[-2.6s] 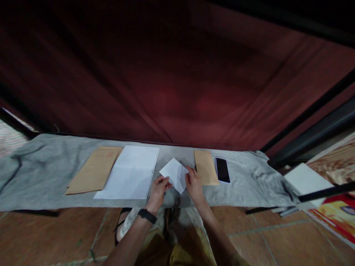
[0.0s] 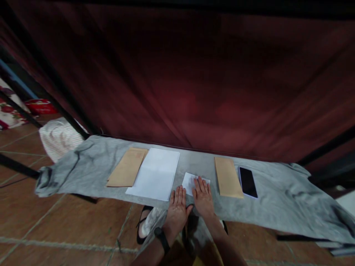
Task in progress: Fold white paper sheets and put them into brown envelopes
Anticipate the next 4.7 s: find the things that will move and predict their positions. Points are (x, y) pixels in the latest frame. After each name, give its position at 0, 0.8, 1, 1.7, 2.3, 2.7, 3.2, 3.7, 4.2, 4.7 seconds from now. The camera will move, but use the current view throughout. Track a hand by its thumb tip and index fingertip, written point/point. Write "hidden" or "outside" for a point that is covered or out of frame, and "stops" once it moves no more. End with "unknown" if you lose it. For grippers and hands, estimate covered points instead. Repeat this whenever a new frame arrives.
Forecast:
brown envelope: (128, 167) (128, 167) (128, 167) (128, 168) (143, 182) (160, 181) (164, 192) (172, 205) (181, 200) (182, 198)
left hand: (189, 205)/(186, 190) (189, 204)/(186, 189) (189, 207)/(186, 192) (118, 181)/(109, 178) (151, 201)/(147, 199) (173, 202)/(168, 200) (178, 215)/(173, 214) (182, 225)/(187, 197) (185, 215)/(200, 192) (186, 204)/(204, 192)
right hand: (195, 190)/(195, 181) (192, 187)/(193, 178) (191, 190)/(191, 180) (191, 191)/(192, 181) (191, 189)/(192, 181) (185, 196)/(179, 195) (188, 199)/(184, 201) (197, 203)/(193, 199) (205, 201)/(203, 194) (206, 201)/(205, 193)

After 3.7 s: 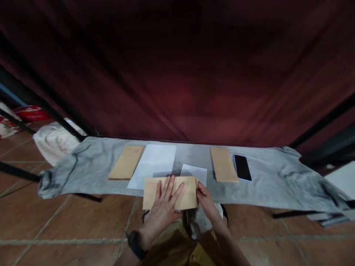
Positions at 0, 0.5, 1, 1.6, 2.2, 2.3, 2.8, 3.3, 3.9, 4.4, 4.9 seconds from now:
folded white paper sheet: (194, 174) (194, 174) (194, 174) (194, 174) (190, 175) (189, 174) (190, 173) (194, 172) (192, 173) (191, 173) (192, 162)
brown envelope: (170, 193) (178, 188) (179, 186) (180, 185) (120, 167) (118, 169) (116, 173) stops
left hand: (181, 210)/(183, 185) (183, 201)/(195, 179) (184, 191)/(199, 179) (186, 191)/(200, 180) (136, 173)/(127, 155) (134, 174)/(126, 156) (165, 177)/(166, 167) (193, 181)/(190, 171) (186, 180)/(185, 170) (184, 177)/(181, 164) unknown
right hand: (193, 189)/(190, 186) (202, 188)/(199, 182) (203, 187)/(201, 181) (201, 189)/(201, 182) (198, 178)/(195, 171) (193, 178)/(191, 170) (191, 180)/(190, 171) (190, 180)/(189, 170) (199, 179)/(200, 169) (199, 173)/(196, 165) (203, 165)/(197, 163)

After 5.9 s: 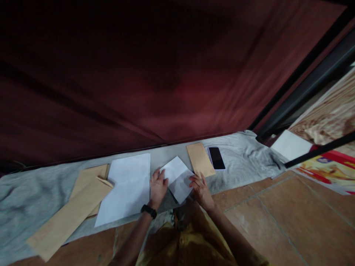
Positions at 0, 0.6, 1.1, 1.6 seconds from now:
folded white paper sheet: (179, 179) (171, 172) stops
left hand: (166, 180)/(166, 172) (166, 185)/(168, 185) (165, 182)/(162, 174) (120, 191)/(102, 183)
right hand: (194, 188)/(189, 188) (181, 172)/(177, 164) (174, 183)/(171, 176) (174, 183)/(171, 176)

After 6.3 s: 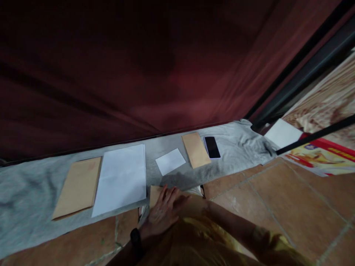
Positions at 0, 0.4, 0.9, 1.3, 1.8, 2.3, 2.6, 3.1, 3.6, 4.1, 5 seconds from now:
folded white paper sheet: (170, 162) (170, 162) (169, 161) (169, 161) (174, 162) (174, 174) (176, 173) (177, 176) (177, 176) (180, 177) (176, 178)
brown envelope: (175, 202) (167, 197) (143, 196) (136, 196) (136, 194) (138, 194) (139, 194) (141, 190) (142, 190) (146, 187) (157, 184)
left hand: (180, 216)/(188, 197) (171, 204)/(175, 186) (151, 200)/(137, 185) (146, 201)/(128, 188) (145, 199)/(125, 187) (147, 199)/(132, 186) (147, 199)/(136, 185) (148, 197)/(138, 181) (148, 195)/(140, 179) (151, 194)/(146, 178) (163, 190)/(153, 177)

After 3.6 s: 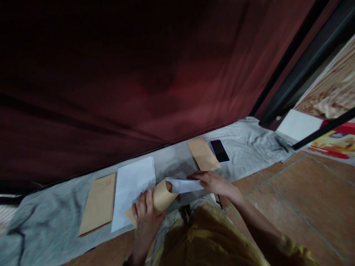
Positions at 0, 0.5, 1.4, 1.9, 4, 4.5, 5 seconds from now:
brown envelope: (154, 202) (158, 199) (167, 195) (169, 194) (174, 171) stops
left hand: (160, 206)/(150, 191) (162, 205)/(156, 190) (173, 201)/(162, 188) (176, 201)/(166, 187) unknown
right hand: (202, 182)/(187, 180) (196, 181)/(192, 181) (188, 186)/(184, 185) (192, 186)/(188, 185) (189, 187)/(187, 187) (186, 189)/(181, 185) (186, 190)/(182, 188)

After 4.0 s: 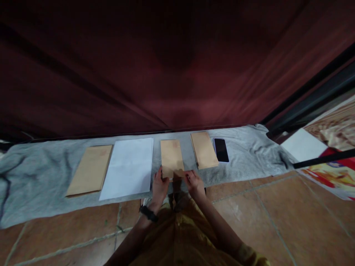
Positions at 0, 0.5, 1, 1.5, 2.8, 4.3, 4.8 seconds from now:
brown envelope: (172, 158) (172, 157) (172, 157) (171, 158) (172, 159) (173, 157) (182, 151)
right hand: (184, 177)/(182, 176) (180, 178)/(176, 173) (180, 179)/(176, 176) (181, 176)/(178, 175) (181, 187)/(178, 176) (177, 181)/(174, 172) (192, 169)/(189, 172)

